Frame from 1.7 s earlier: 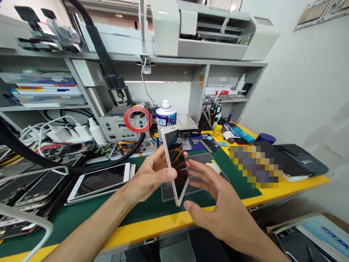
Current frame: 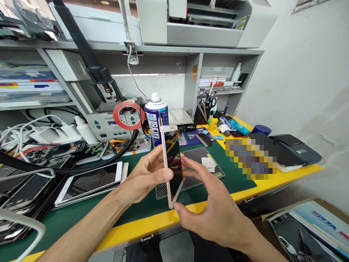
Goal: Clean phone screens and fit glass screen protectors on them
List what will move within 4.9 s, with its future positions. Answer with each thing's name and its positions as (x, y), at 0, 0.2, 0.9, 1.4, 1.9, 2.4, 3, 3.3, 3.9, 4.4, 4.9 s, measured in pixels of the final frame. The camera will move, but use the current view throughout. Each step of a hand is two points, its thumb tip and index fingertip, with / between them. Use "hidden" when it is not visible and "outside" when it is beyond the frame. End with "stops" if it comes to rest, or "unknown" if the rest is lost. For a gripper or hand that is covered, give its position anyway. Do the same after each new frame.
white and gold smartphone: (173, 165) (172, 165) (175, 166) (173, 164) (165, 156) (162, 155) stops
left hand: (172, 171)/(178, 146) (172, 171)/(178, 150) (177, 172)/(180, 148) (175, 169)/(178, 145) (152, 141)/(185, 155) (146, 140)/(183, 153) (145, 142)/(183, 153) (145, 142)/(183, 154) (143, 142)/(180, 149) stops
right hand: (178, 203)/(183, 156) (178, 204)/(183, 157) (179, 204)/(181, 161) (180, 201)/(179, 160) (182, 190)/(174, 191) (176, 189)/(171, 190) (178, 190)/(172, 190) (177, 193)/(171, 191) (174, 192)/(171, 193) (173, 195)/(168, 192) (172, 195)/(169, 197)

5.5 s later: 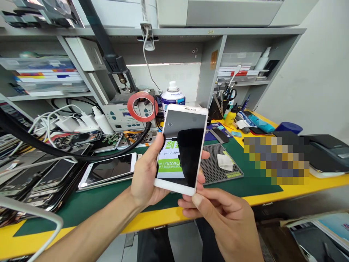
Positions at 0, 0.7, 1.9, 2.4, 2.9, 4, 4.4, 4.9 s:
white and gold smartphone: (182, 149) (171, 143) (195, 159) (191, 151) stops
left hand: (163, 133)/(201, 145) (149, 130)/(196, 140) (184, 145)/(189, 153) (182, 140)/(188, 153) (184, 141)/(188, 164) (188, 150)/(189, 161) (190, 150)/(190, 164) (189, 146)/(189, 168)
right hand: (194, 193)/(188, 194) (195, 182)/(188, 171) (221, 142)/(215, 141) (219, 137)/(212, 139) (217, 135)/(211, 138) (216, 138)/(212, 139) stops

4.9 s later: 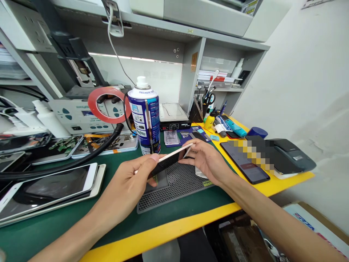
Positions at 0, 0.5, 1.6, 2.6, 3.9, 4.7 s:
white and gold smartphone: (165, 162) (164, 162) (165, 162) (158, 161) (160, 162) (157, 161)
left hand: (159, 156)/(160, 182) (160, 154)/(162, 177) (160, 156)/(162, 178) (151, 149)/(153, 169) (153, 153)/(160, 167) (150, 151)/(157, 166)
right hand: (190, 146)/(187, 148) (190, 146)/(187, 148) (192, 148)/(186, 149) (184, 146)/(180, 146) (187, 154)/(179, 151) (185, 147)/(177, 146)

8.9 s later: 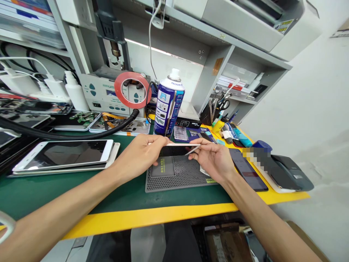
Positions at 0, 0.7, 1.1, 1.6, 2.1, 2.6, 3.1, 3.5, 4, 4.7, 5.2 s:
left hand: (169, 140)/(173, 153) (169, 141)/(173, 154) (169, 141)/(173, 154) (168, 139)/(176, 149) (169, 139)/(176, 150) (169, 139)/(174, 152) (169, 138)/(174, 152) (168, 139)/(171, 152) (168, 138)/(175, 151) (165, 140)/(162, 152) (185, 160)/(192, 149)

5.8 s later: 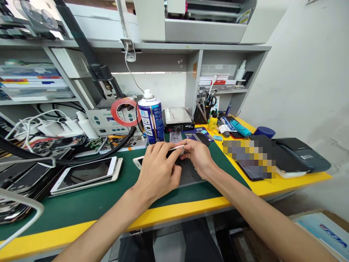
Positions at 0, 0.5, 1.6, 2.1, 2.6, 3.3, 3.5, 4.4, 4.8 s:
left hand: (175, 162)/(184, 149) (175, 161)/(184, 149) (174, 158)/(184, 147) (175, 157)/(183, 148) stops
right hand: (185, 148)/(177, 146) (185, 148)/(178, 147) (186, 147)/(179, 146) (186, 147)/(179, 146) (186, 147)/(178, 145) (195, 151)/(183, 149) (195, 150)/(182, 147) (193, 147)/(184, 148) (190, 143)/(184, 149)

